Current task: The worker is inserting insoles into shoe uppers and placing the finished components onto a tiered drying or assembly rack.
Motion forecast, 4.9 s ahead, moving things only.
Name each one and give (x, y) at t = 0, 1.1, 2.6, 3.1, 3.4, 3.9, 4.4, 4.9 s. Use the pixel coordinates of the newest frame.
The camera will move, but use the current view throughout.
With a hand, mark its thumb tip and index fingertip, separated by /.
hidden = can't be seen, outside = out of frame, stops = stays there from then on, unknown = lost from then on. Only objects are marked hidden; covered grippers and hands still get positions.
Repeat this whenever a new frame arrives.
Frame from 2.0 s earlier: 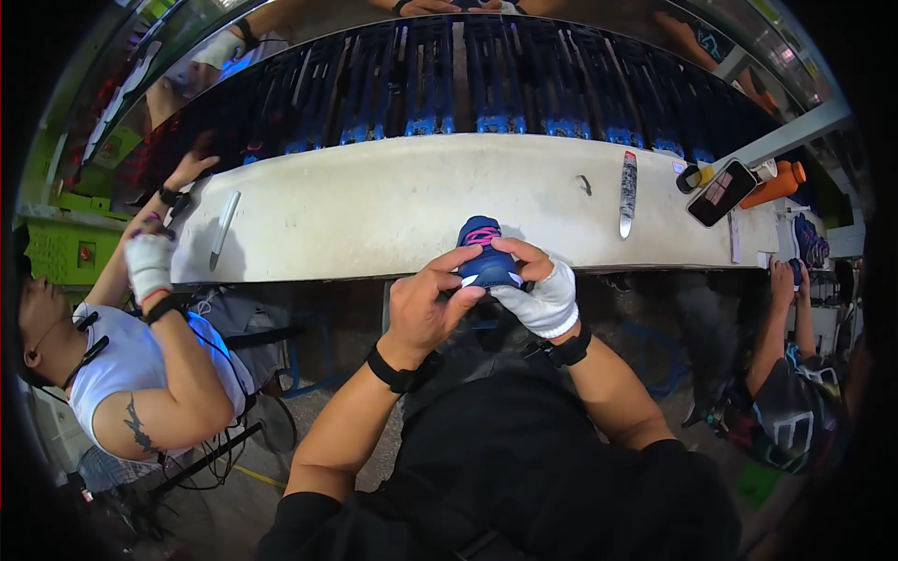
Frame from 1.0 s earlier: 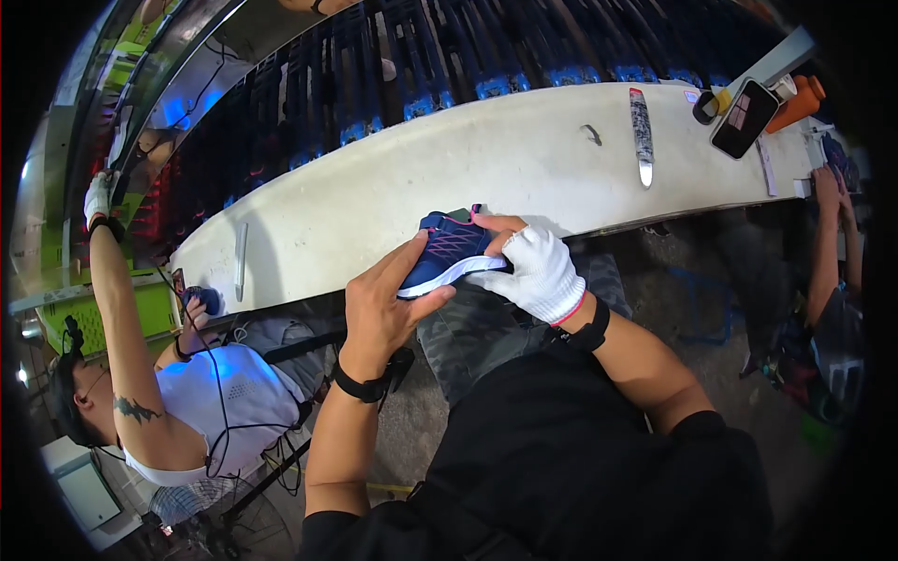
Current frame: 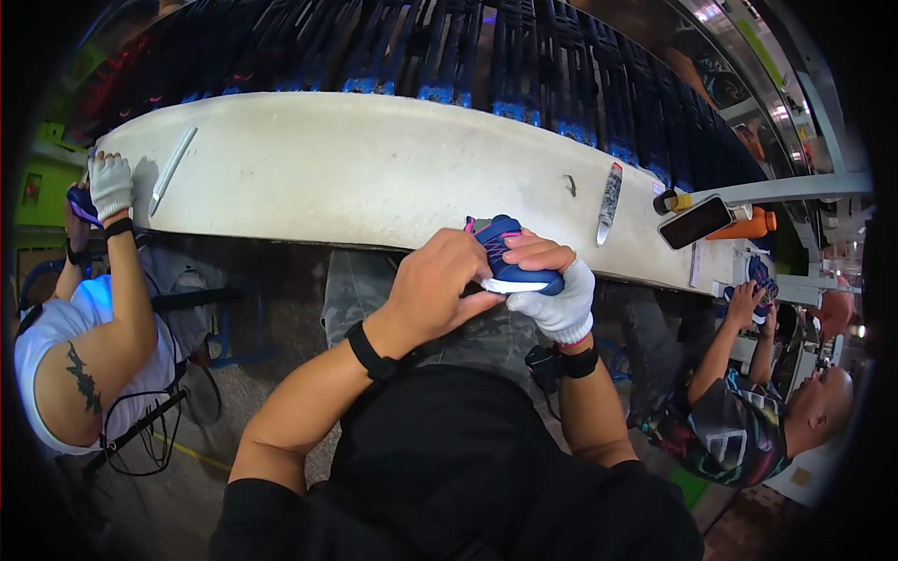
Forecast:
navy shoe with pink laces and white sole: (508, 259) (472, 217) (450, 261) (417, 248) (420, 224) (467, 162) hidden hidden
left hand: (492, 298)/(483, 272) (457, 248)/(466, 187) (454, 314)/(454, 225) (420, 291)/(388, 202) (413, 265)/(385, 192) (400, 208)/(385, 170) (366, 169)/(357, 184) (403, 180)/(390, 154)
right hand: (499, 308)/(526, 264) (462, 238)/(480, 162) (458, 272)/(472, 219) (440, 281)/(455, 238) (435, 256)/(460, 212) (478, 190)/(513, 132) unknown

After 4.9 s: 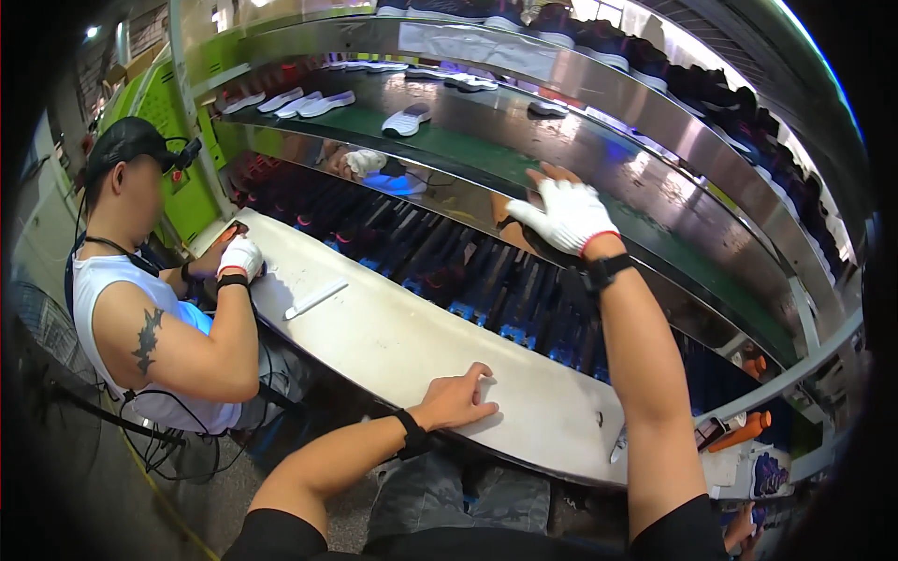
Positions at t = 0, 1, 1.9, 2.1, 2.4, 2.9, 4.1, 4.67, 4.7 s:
navy shoe upper with pink laces: hidden (441, 350) (524, 440) (525, 442) (524, 445) (524, 448) (466, 443) stops
white shoe sole: (407, 121) (433, 128) (574, 465) (533, 474) (529, 468) (528, 467) (471, 462) (473, 463) (478, 464)
left hand: (489, 400)/(484, 379) (429, 334)/(434, 326) (508, 454)/(518, 437) (506, 465)/(501, 454) (513, 476)/(498, 462) (516, 476)/(497, 463) (454, 474)/(467, 431) (457, 471)/(463, 410) (457, 477)/(474, 420)
right hand: (513, 208)/(538, 171) (415, 157)/(431, 147) (580, 467)/(578, 456) (525, 484)/(535, 473) (509, 480)/(535, 471) (519, 478)/(542, 474) (467, 478)/(486, 464) (469, 471)/(492, 454) (474, 475)/(499, 454)

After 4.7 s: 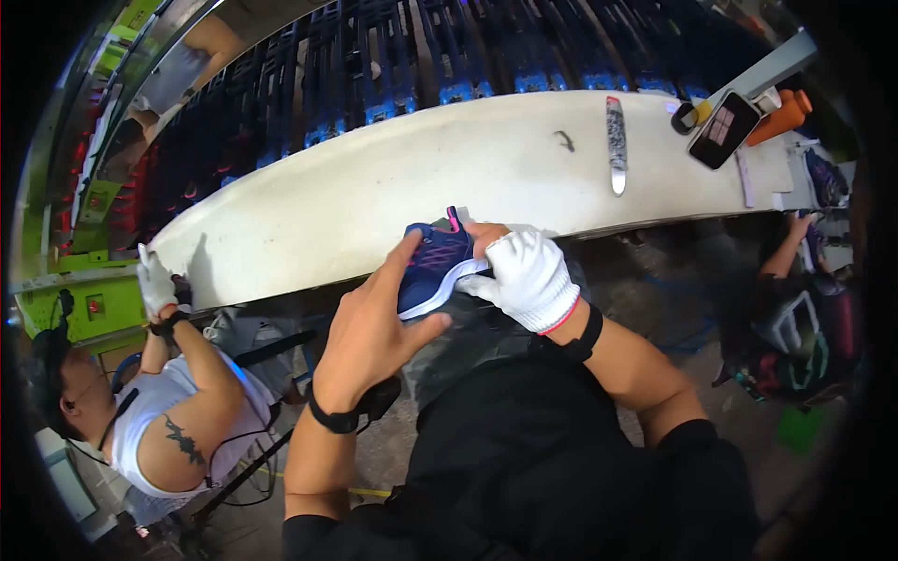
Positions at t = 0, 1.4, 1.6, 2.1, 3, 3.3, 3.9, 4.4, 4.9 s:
navy shoe upper with pink laces: (435, 262) (505, 258) (483, 264) (438, 200) (540, 212) (485, 242) (413, 268) (425, 255) hidden
white shoe sole: (445, 288) (511, 288) (501, 287) (474, 174) (498, 243) (505, 267) (426, 293) (446, 276) hidden
left hand: (441, 311)/(412, 234) (473, 287)/(471, 253) (449, 281)/(449, 233) (457, 235)/(427, 183) (527, 228)/(508, 183) (468, 288)/(472, 203) (420, 313)/(372, 240) (426, 280)/(382, 239) (335, 190)/(348, 207)
right hand: (470, 287)/(480, 248) (518, 313)/(537, 271) (568, 239)/(541, 226) (451, 177)/(448, 144) (541, 168)/(521, 118) (492, 296)/(498, 185) (454, 298)/(445, 240) (444, 289)/(459, 221) unknown

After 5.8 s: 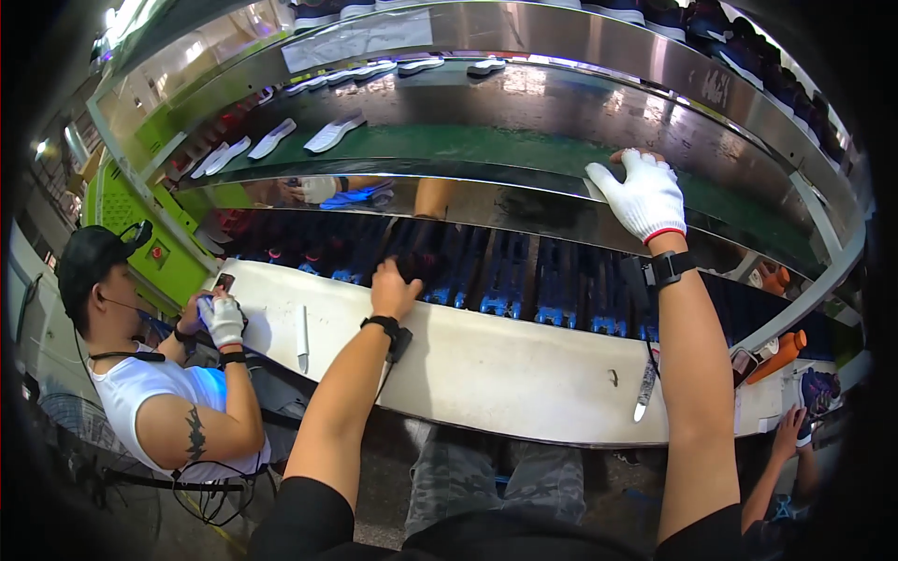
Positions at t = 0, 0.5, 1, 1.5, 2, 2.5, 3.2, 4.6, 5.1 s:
navy shoe upper with pink laces: (411, 266) (403, 270) (486, 385) (473, 375) (443, 376) (539, 424) (531, 425) (484, 432) (524, 434)
white shoe sole: (334, 133) (334, 133) (334, 133) (337, 134) (506, 227) (596, 415) (534, 454) (485, 454) (515, 454)
left hand: (417, 285)/(394, 259) (414, 286)/(397, 277) (474, 394)/(459, 376) (474, 387)/(453, 353) (500, 386)/(508, 351) (529, 444)/(547, 426) (526, 458)/(509, 448) (480, 471)/(479, 412) (504, 462)/(512, 426)
right hand: (593, 168)/(622, 159) (586, 177)/(613, 168) (424, 164)/(443, 141) (315, 174)/(332, 154) (541, 280)/(538, 272) (603, 421)/(608, 410) (527, 463)/(550, 449) (493, 461)/(508, 451) (513, 468)/(542, 425)

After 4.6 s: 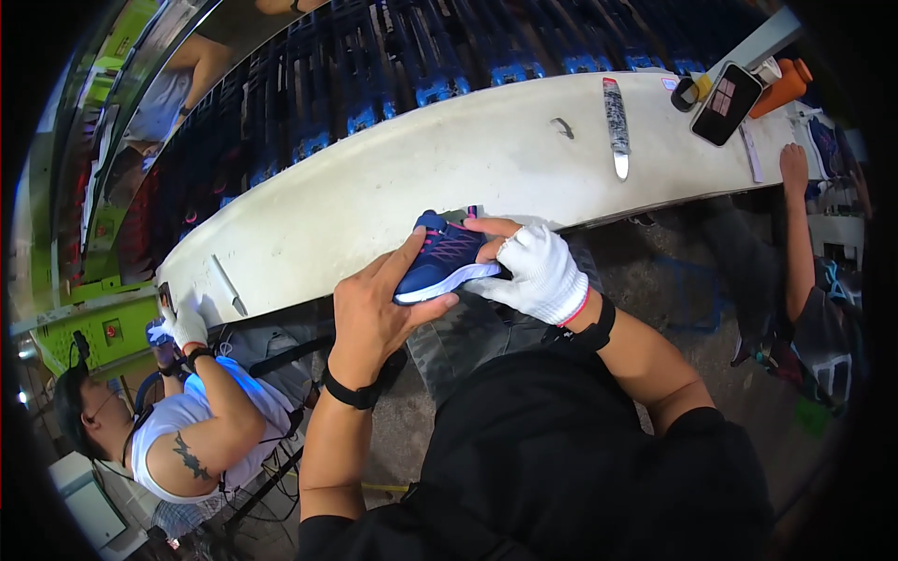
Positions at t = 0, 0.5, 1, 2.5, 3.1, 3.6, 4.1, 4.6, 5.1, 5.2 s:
navy shoe upper with pink laces: (445, 252) (492, 233) (520, 239) (416, 201) (503, 201) (416, 260) (413, 267) (408, 242) hidden hidden
white shoe sole: (449, 285) (483, 271) (520, 280) (440, 214) (425, 265) (415, 304) (412, 301) (410, 271) hidden hidden
left hand: (463, 306)/(422, 232) (486, 281)/(466, 231) (524, 283)/(505, 275) (439, 225)/(401, 178) (503, 228)/(470, 189) (437, 314)/(373, 263) (431, 305)/(377, 278) (424, 282)/(365, 246) (338, 195)/(346, 207) (340, 195)/(348, 203)
right hand: (478, 283)/(490, 262) (504, 282)/(508, 210) (523, 303)/(528, 235) (450, 141)/(434, 133) (490, 162)/(461, 119) (465, 272)/(441, 218) (448, 293)/(432, 234) (427, 265)/(436, 203) unknown

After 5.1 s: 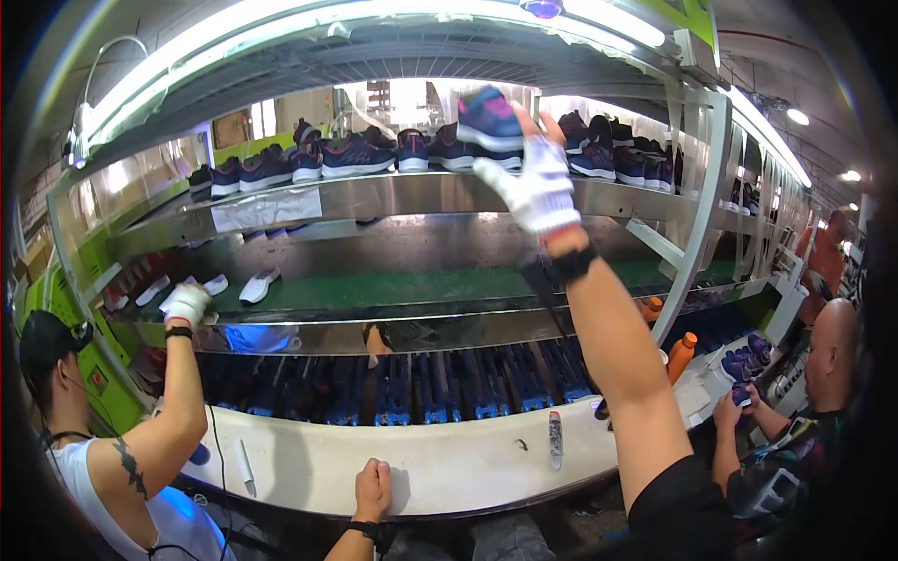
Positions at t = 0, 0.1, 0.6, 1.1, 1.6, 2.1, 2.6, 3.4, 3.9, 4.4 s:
navy shoe upper with pink laces: (490, 118) (480, 94) hidden hidden hidden hidden hidden hidden hidden hidden
navy shoe upper with pink laces: hidden hidden hidden (304, 404) (366, 453) (395, 476) (362, 481) (463, 490) (466, 489) (460, 497)
white shoe sole: (260, 286) (260, 286) (260, 286) (260, 286) (260, 286) (272, 285) (468, 424) (472, 508) (473, 502) (462, 508)
left hand: (385, 461)/(384, 472) (385, 462)/(385, 470) (363, 445)/(352, 430) (330, 420)/(302, 400) (363, 456)/(354, 436) (369, 470)/(369, 463) (413, 463)/(416, 440) (462, 516)/(450, 512) (472, 517)/(450, 512) (459, 519)/(436, 515)
right hand: (487, 166)/(514, 122) (470, 143)/(478, 111) (454, 288)/(470, 275) (454, 284)/(475, 280) (377, 296)/(397, 269) (258, 327)/(273, 306) (482, 454)/(485, 444) (480, 518)/(488, 510) (476, 519)/(493, 504) (459, 520)/(484, 513)

